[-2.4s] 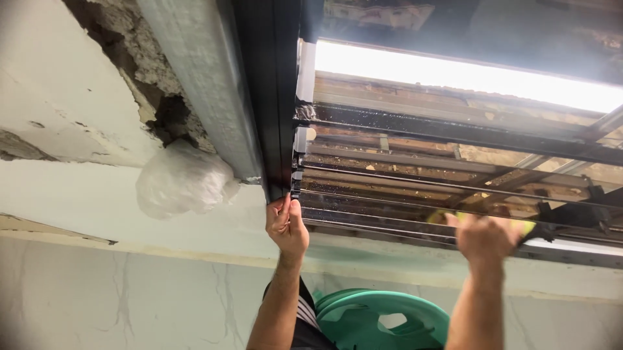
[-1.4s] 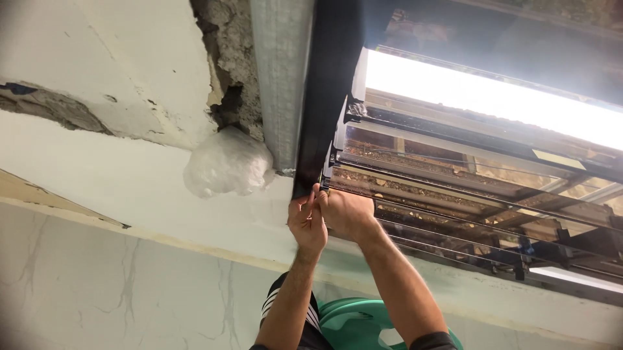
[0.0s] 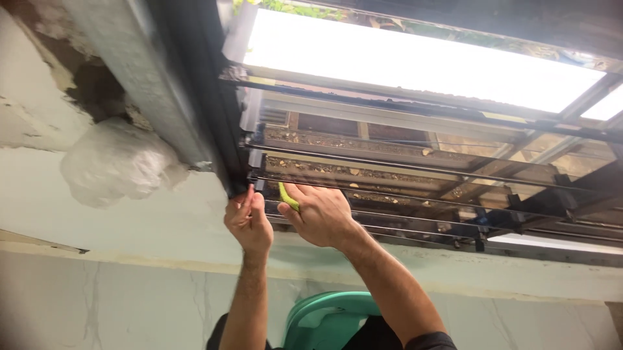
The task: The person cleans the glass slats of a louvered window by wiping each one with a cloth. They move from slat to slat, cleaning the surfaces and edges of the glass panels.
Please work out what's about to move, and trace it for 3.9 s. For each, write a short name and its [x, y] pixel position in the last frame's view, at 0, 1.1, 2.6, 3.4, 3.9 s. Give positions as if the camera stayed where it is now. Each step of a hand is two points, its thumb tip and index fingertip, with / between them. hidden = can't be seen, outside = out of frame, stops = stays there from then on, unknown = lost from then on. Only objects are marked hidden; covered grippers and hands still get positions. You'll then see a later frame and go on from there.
yellow-green cloth: [290, 197] [418, 210] [271, 209] [270, 200] [269, 183]
right hand: [281, 205]/[289, 185] [394, 209]/[396, 214] [267, 216]/[263, 189] [263, 207]/[271, 191] [259, 193]/[272, 193]

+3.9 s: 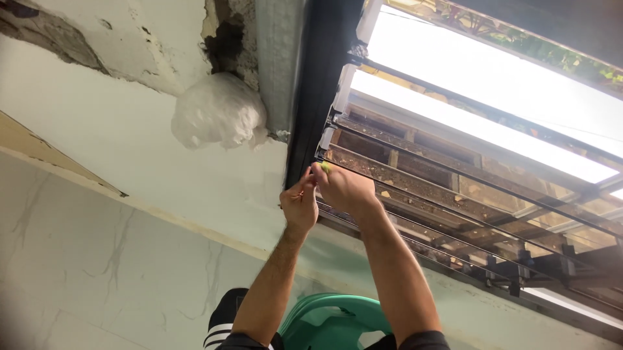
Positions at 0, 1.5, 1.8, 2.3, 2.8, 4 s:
yellow-green cloth: [326, 168] [366, 192] [506, 236] [479, 238] [495, 238] [496, 246]
left hand: [310, 180]/[310, 169] [299, 168]/[293, 159] [300, 166]/[294, 156] [300, 167]/[297, 157] stops
right hand: [316, 174]/[325, 179] [357, 209]/[367, 182] [474, 227]/[487, 219] [491, 243]/[494, 231] [500, 237]/[499, 235] [495, 235]/[500, 233]

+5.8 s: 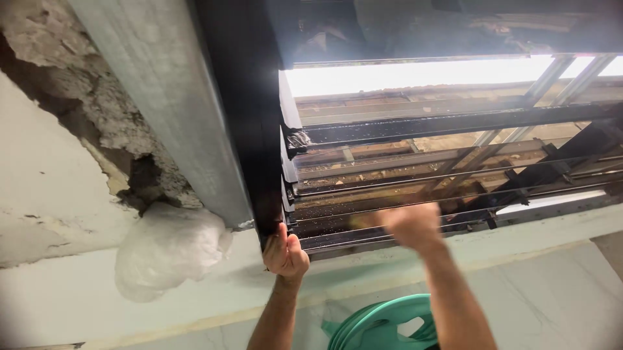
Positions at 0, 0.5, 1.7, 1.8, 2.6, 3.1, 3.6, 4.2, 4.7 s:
yellow-green cloth: [375, 220] [444, 216] [379, 228] [438, 221] [303, 238] [361, 229] [436, 214] [459, 207] [472, 205]
right hand: [389, 209]/[393, 218] [437, 199]/[439, 192] [383, 222]/[384, 224] [423, 211]/[422, 211] [306, 247]/[315, 251] [375, 230]/[381, 239] [415, 212]/[425, 207] [448, 209]/[455, 201] [465, 192]/[465, 179]

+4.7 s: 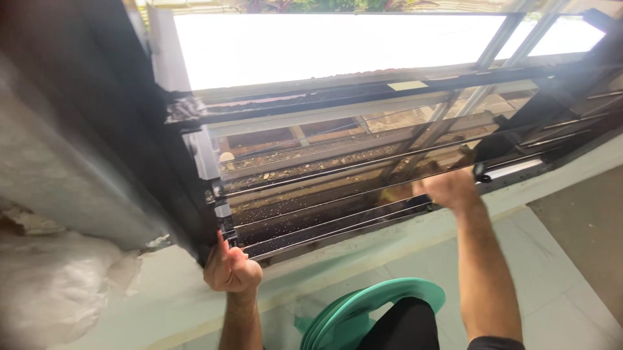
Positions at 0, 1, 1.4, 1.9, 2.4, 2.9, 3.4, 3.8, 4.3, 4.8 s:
yellow-green cloth: [421, 189] [443, 183] [253, 265] [281, 228] [222, 222] [240, 237] [245, 259] [231, 240] [344, 210] [437, 180]
left hand: [231, 251]/[221, 228] [225, 253]/[225, 238] [227, 254]/[220, 233] [231, 257]/[221, 234] [225, 258]/[217, 235] [227, 253]/[217, 232] [223, 257]/[216, 234] stops
right hand: [413, 176]/[411, 162] [424, 175]/[424, 159] [259, 260]/[254, 239] [289, 226]/[290, 227] [236, 240]/[249, 237] [242, 244]/[251, 238] [241, 267]/[228, 242] [230, 250]/[242, 250] [315, 226]/[306, 226] [392, 194]/[389, 177]

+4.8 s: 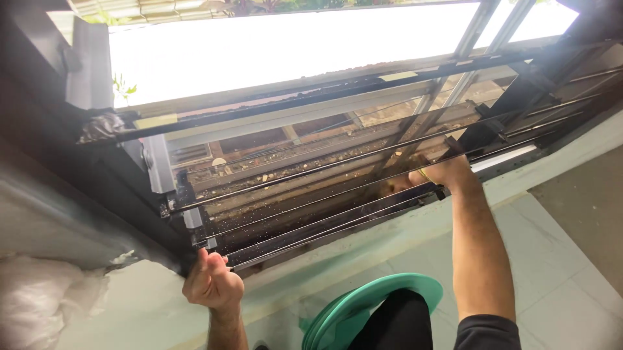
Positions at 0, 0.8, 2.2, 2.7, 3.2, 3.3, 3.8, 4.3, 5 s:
yellow-green cloth: [424, 173] [317, 229] [220, 276] [223, 235] [316, 215] [247, 239] [402, 179] [401, 179] [416, 180]
right hand: [381, 189]/[378, 173] [323, 241]/[318, 214] [214, 284]/[208, 251] [220, 244]/[228, 243] [318, 210]/[323, 193] [263, 246]/[253, 239] [383, 180]/[380, 168] [387, 185]/[387, 186] [394, 177]/[397, 150]

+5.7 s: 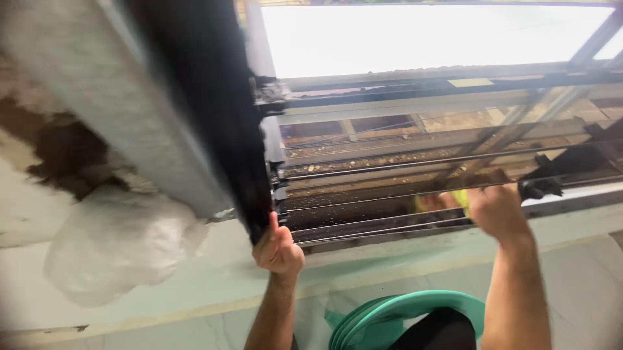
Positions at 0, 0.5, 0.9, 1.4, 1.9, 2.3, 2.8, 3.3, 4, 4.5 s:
yellow-green cloth: [462, 200] [294, 238] [299, 250] [393, 218] [469, 193] [383, 212] [350, 224] [439, 199] [491, 196] [449, 199]
right hand: [440, 196]/[446, 186] [288, 241]/[299, 240] [297, 257]/[295, 236] [297, 224]/[307, 226] [442, 199]/[441, 190] [387, 223]/[380, 204] [358, 236]/[352, 215] [434, 204]/[437, 191] [466, 191]/[475, 186] [435, 200]/[432, 178]

